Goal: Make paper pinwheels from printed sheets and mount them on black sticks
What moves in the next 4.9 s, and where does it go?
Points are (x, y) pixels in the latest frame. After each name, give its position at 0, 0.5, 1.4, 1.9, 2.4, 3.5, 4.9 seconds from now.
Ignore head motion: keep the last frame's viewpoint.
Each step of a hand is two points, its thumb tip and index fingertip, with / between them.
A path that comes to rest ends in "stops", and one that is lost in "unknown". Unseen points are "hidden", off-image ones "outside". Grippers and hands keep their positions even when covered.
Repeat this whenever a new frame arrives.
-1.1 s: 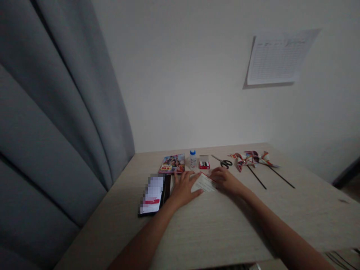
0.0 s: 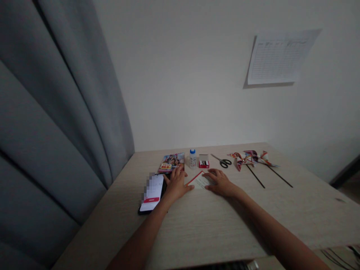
left hand: (193, 187)/(187, 178) (182, 187)/(180, 179) (198, 190)/(200, 182) (203, 189)/(199, 183) (204, 188)/(199, 182) (193, 188)/(193, 180) (182, 189)/(183, 181)
right hand: (206, 188)/(203, 175) (207, 188)/(204, 175) (209, 186)/(206, 177) (206, 187)/(205, 176) (205, 187)/(206, 177) (211, 185)/(206, 177) (221, 186)/(211, 180)

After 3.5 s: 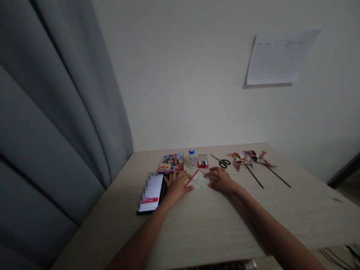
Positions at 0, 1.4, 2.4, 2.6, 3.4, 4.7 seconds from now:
left hand: (193, 188)/(192, 181) (181, 189)/(182, 181) (181, 190)/(183, 180) (182, 189)/(184, 179) (188, 188)/(188, 180) (187, 184)/(189, 178)
right hand: (210, 186)/(205, 177) (220, 186)/(210, 181) (225, 185)/(213, 179) (218, 182)/(212, 177) (214, 181)/(211, 176) (215, 181)/(214, 177)

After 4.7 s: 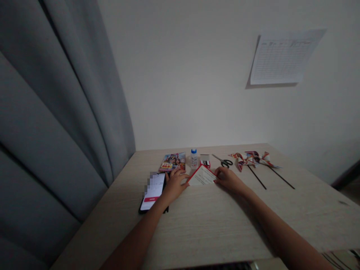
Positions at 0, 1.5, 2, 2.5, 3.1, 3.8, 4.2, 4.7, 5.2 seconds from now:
square printed paper sheet: (202, 177) (203, 186) (204, 183) (205, 183) (206, 184) (206, 181) (206, 182) (206, 172) (207, 169)
black-handled scissors: (223, 161) (223, 161) (222, 162) (226, 162) (227, 168) (218, 166) (214, 169) (219, 165) (223, 162)
left hand: (189, 184)/(191, 178) (191, 188)/(194, 181) (194, 189)/(193, 178) (194, 188)/(194, 176) (194, 187)/(196, 176) (194, 184)/(196, 174) (194, 184)/(196, 174) (194, 180)/(195, 175) (203, 182)/(202, 182)
right hand: (217, 181)/(215, 177) (216, 184)/(213, 179) (228, 166)/(225, 163) (229, 167)/(231, 170) (231, 171)/(235, 171) (222, 171)/(221, 167) (220, 174)/(218, 173) (223, 170)/(220, 168) (225, 168)/(222, 165)

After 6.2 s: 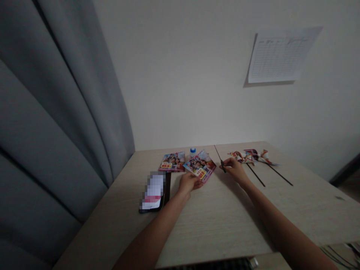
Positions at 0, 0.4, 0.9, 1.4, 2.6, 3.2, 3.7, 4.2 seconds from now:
black-handled scissors: (220, 160) (222, 163) (218, 175) (217, 181) (213, 185) stops
left hand: (201, 178)/(198, 177) (200, 175)/(197, 175) (203, 171)/(200, 172) stops
right hand: (220, 166)/(225, 164) (219, 169)/(218, 166) (217, 177)/(215, 179) (217, 184)/(215, 186) (215, 191)/(213, 192) (216, 193)/(214, 193) stops

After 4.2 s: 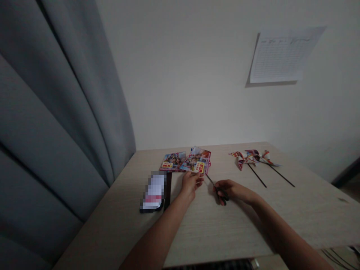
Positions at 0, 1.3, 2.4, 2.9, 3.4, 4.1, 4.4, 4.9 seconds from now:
right hand: (217, 195)/(216, 194) (215, 191)/(213, 191) (215, 191)/(214, 191) (215, 190)/(214, 190) stops

